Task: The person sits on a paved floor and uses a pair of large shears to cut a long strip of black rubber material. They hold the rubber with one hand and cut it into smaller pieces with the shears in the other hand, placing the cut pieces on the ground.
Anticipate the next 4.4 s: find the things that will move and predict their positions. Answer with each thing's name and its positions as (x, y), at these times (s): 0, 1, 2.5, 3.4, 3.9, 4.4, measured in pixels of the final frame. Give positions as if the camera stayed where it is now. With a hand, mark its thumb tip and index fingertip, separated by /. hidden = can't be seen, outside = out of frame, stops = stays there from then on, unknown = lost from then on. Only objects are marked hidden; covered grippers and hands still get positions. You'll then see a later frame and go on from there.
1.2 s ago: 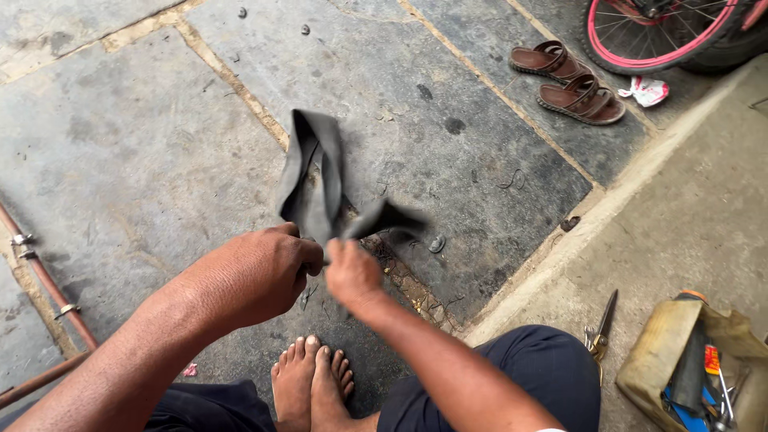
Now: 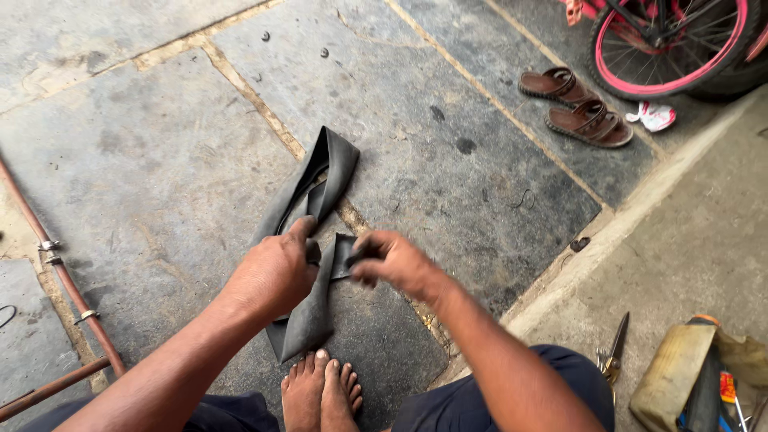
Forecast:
long black rubber strip: (310, 222) (289, 241) (307, 244) (309, 241) (360, 261) (378, 247)
left hand: (312, 262)/(308, 226) (344, 345)/(366, 323) (283, 274)/(287, 272) (317, 264)/(309, 264) (443, 293)/(438, 289) (464, 294)/(445, 298)
right hand: (356, 270)/(358, 259) (402, 380)/(389, 376) (427, 302)/(427, 287) (416, 292)/(416, 279) (451, 233)/(455, 227) (473, 220)/(480, 209)

